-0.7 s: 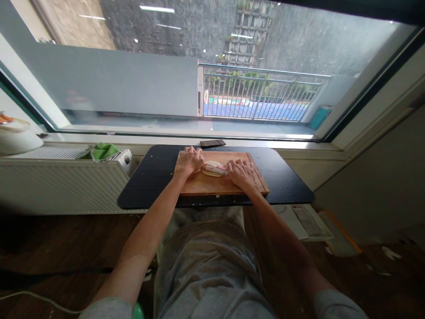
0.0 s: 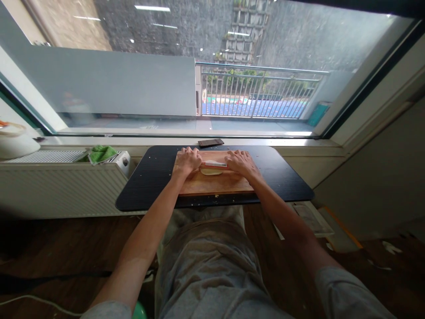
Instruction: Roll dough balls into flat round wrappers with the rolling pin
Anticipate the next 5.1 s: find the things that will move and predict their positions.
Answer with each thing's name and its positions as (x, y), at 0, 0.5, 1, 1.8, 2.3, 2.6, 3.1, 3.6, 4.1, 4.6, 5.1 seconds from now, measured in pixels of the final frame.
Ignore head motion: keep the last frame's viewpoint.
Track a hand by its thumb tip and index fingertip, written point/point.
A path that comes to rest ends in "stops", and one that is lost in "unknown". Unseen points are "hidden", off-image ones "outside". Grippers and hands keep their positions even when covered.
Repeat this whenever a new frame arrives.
right hand: (227, 158)/(227, 154) (229, 149)/(228, 150) (229, 145)/(227, 149) (228, 147)/(227, 150) (227, 154)/(228, 153) (227, 157)/(227, 155) (227, 152)/(228, 150) (227, 148)/(228, 147) (232, 160)/(229, 154) (230, 152)/(228, 148) (231, 158)/(228, 153)

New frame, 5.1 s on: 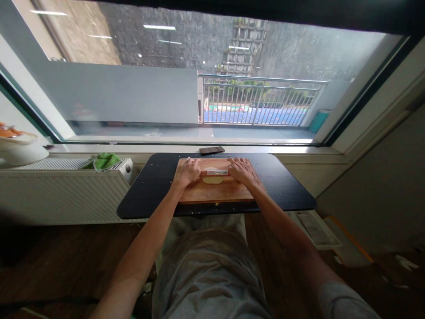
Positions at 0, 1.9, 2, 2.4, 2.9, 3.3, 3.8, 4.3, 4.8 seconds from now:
wooden rolling pin with red and white label: (216, 173) (230, 164) (231, 163) (225, 161) (223, 165) (219, 178) (220, 178) (222, 181) (223, 185)
right hand: (232, 165)/(228, 160) (238, 168)/(235, 162) (238, 168)/(235, 161) (233, 167)/(229, 160) (231, 171)/(228, 165) (224, 179)/(220, 175) (236, 171)/(231, 163) (236, 173)/(230, 167) (238, 175)/(233, 172)

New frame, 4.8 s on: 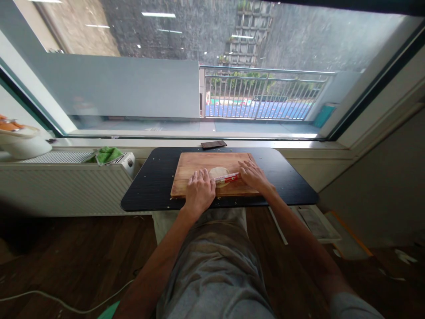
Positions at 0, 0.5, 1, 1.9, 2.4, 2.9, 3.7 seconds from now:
wooden rolling pin with red and white label: (224, 180) (224, 178) (220, 170) stops
left hand: (213, 179)/(207, 168) (212, 177)/(205, 168) (202, 161)/(201, 150) unknown
right hand: (240, 170)/(235, 167) (241, 169)/(238, 162) (237, 158)/(236, 150) (235, 169)/(230, 160) (233, 167)/(230, 159) (230, 170)/(226, 167) (222, 166)/(219, 165)

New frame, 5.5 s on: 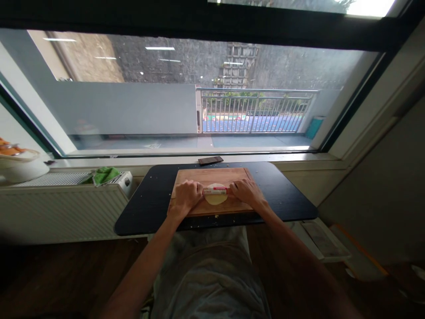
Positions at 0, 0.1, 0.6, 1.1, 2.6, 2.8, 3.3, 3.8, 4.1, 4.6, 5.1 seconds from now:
left hand: (199, 184)/(197, 190) (199, 184)/(196, 190) (202, 185)/(198, 190) (201, 182)/(198, 186) (201, 179)/(198, 184) (200, 176)/(197, 181) (201, 179)/(198, 182) (203, 193)/(200, 196) (207, 195)/(202, 193) (208, 183)/(205, 183) (209, 195)/(204, 190)

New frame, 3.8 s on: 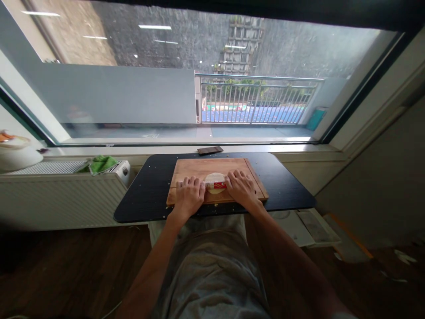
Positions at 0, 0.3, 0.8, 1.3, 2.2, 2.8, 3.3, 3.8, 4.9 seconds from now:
wooden rolling pin with red and white label: (215, 185) (215, 184) (214, 172) (214, 181) (213, 171) (216, 179) (216, 178) (214, 172) (214, 173)
left hand: (203, 182)/(200, 185) (207, 184)/(202, 182) (208, 173)/(205, 172) (209, 184)/(204, 179) (207, 171)/(205, 168) (207, 182)/(203, 178) (208, 181)/(205, 175) (209, 174)/(204, 171) (209, 172)/(208, 164)
right hand: (226, 176)/(228, 178) (225, 174)/(226, 172) (225, 164)/(226, 164) (226, 176)/(226, 179) (224, 169)/(223, 168) (228, 180)/(225, 176) (226, 179)/(225, 173) (223, 172)/(224, 169) (222, 172)/(223, 166)

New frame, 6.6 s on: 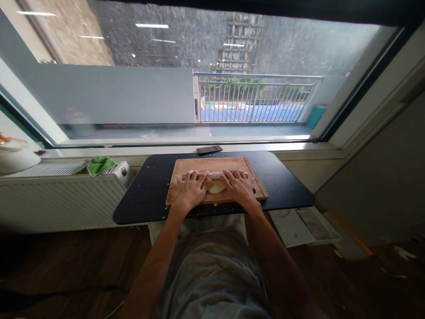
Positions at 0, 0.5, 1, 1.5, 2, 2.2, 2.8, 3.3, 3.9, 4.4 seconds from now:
left hand: (209, 181)/(208, 174) (210, 179)/(209, 173) (210, 171)/(207, 166) (209, 183)/(207, 175) (208, 180)/(208, 172) (208, 177)/(207, 170) (208, 183)/(207, 176) (208, 182)/(207, 174) stops

